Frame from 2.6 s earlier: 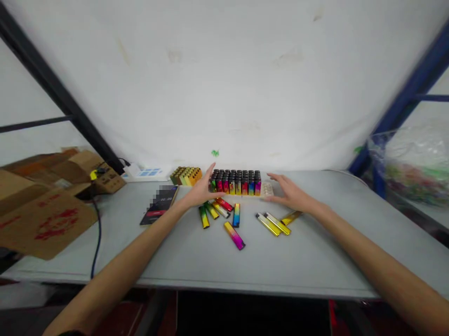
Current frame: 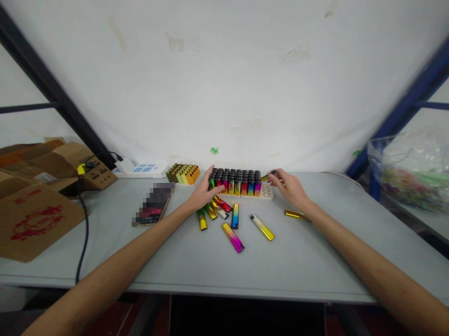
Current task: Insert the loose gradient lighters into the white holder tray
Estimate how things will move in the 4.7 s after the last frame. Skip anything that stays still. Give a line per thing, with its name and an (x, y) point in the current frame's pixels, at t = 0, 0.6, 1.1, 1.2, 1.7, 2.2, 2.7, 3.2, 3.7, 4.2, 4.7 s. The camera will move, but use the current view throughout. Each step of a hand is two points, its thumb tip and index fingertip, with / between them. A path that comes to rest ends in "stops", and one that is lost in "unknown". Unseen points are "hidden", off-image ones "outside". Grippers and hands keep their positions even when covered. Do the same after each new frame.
silver-gold gradient lighter: (262, 228) (262, 228) (262, 228) (262, 228) (255, 223) (269, 197) (269, 190) (278, 181) (268, 181) (265, 181) (264, 179)
right hand: (269, 178)/(268, 179) (264, 183)/(265, 184) (264, 184)/(263, 186) (264, 183)/(262, 184) (250, 229)/(261, 227) (258, 198)/(267, 207) (262, 191)/(267, 197) (275, 177)/(274, 179) (266, 182)/(264, 182) (263, 181)/(265, 182) (269, 183)/(270, 185)

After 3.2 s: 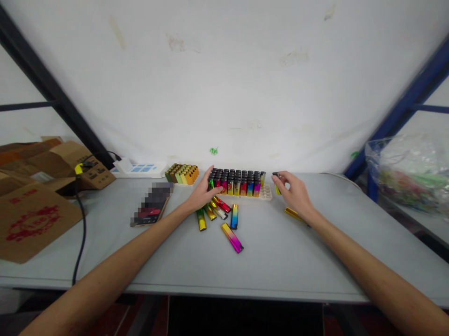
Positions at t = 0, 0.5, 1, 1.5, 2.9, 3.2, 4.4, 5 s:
silver-gold gradient lighter: (278, 182) (268, 182) (264, 182) (263, 180) (263, 180) (263, 180) (263, 180) hidden
gold gradient lighter: (295, 216) (295, 216) (295, 216) (295, 216) (278, 198) (274, 188) (271, 182) (266, 183)
right hand: (274, 178)/(274, 179) (265, 183)/(264, 183) (262, 182)/(264, 183) (268, 184)/(270, 186) (272, 185)/(272, 193) (270, 184)/(271, 194) (273, 180)/(271, 183) (264, 182)/(265, 184)

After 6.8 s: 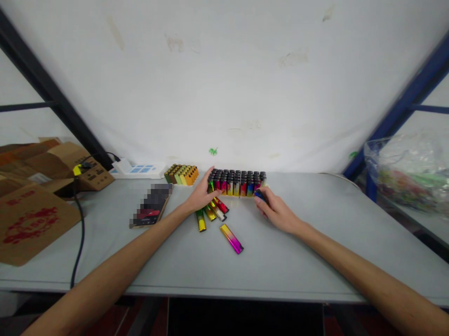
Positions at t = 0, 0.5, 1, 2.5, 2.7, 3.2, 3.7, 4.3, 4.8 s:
blue-gold gradient lighter: (261, 195) (271, 198) (270, 197) (267, 182) (267, 181) (267, 181) (264, 186) stops
pink-gold gradient lighter: (232, 239) (232, 239) (232, 239) (232, 239) (232, 239) (232, 239) (232, 239) (233, 233) (258, 198)
right hand: (257, 199)/(254, 196) (259, 196)/(270, 207) (267, 190)/(272, 205) (263, 182)/(267, 186) (264, 182)/(270, 185) (264, 183)/(271, 183) (263, 188)/(271, 186) (234, 240)/(238, 235) (257, 200)/(258, 196)

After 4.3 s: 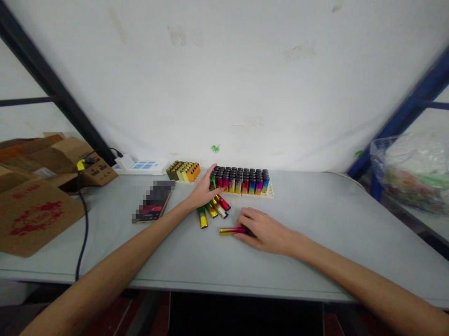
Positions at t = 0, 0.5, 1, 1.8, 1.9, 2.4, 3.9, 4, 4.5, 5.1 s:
pink-gold gradient lighter: (234, 231) (259, 196) (266, 189) (275, 191) (277, 186) (271, 187) (266, 186) stops
silver-gold gradient lighter: (220, 209) (220, 209) (220, 209) (220, 209) (220, 209) (220, 209) (235, 214) (238, 213) (241, 222) (229, 243)
red-gold gradient lighter: (223, 203) (223, 203) (223, 203) (223, 203) (223, 203) (223, 203) (236, 207) (239, 207) (248, 206) (248, 206)
right hand: (235, 237)/(239, 233) (258, 198)/(260, 194) (265, 189)/(263, 189) (265, 187)/(268, 193) (268, 184)/(270, 190) (273, 180)/(276, 191) (241, 225)/(230, 210) (243, 219)/(233, 212) (246, 221)/(244, 211) (239, 238)/(228, 238)

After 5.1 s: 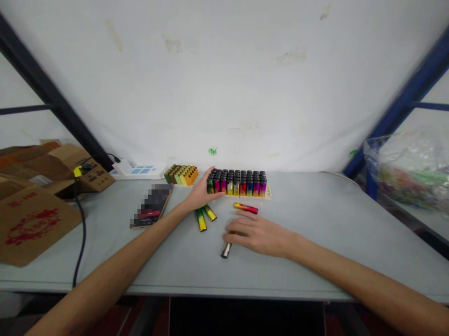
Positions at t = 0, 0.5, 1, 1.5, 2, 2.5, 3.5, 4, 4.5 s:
silver-gold gradient lighter: (228, 245) (259, 195) (268, 197) (276, 182) (274, 176) (268, 180) (267, 177) stops
red-gold gradient lighter: (246, 208) (246, 208) (246, 208) (246, 208) (246, 208) (246, 208) (244, 207) (259, 198) (256, 204)
right hand: (238, 240)/(226, 240) (256, 198)/(253, 190) (261, 198)/(268, 206) (271, 180)/(270, 184) (275, 175)/(275, 180) (267, 184)/(265, 181) (243, 214)/(235, 206) (255, 201)/(253, 197) (255, 203)/(252, 201)

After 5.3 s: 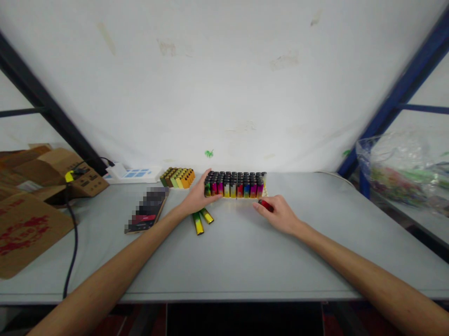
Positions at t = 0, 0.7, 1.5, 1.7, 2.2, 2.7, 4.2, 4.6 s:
red-gold gradient lighter: (266, 204) (272, 190) (268, 180) stops
green-gold gradient lighter: (198, 223) (198, 223) (198, 223) (198, 223) (198, 223) (198, 223) (248, 209) (261, 220)
green-gold gradient lighter: (207, 216) (207, 216) (207, 216) (207, 216) (207, 216) (207, 216) hidden (258, 191)
right hand: (253, 204)/(269, 213) (264, 188)/(265, 189) (266, 184)/(262, 180) (268, 182)/(264, 182) (263, 180)/(264, 180) (266, 187)/(268, 188) (246, 210)/(244, 208) (255, 195)/(254, 197)

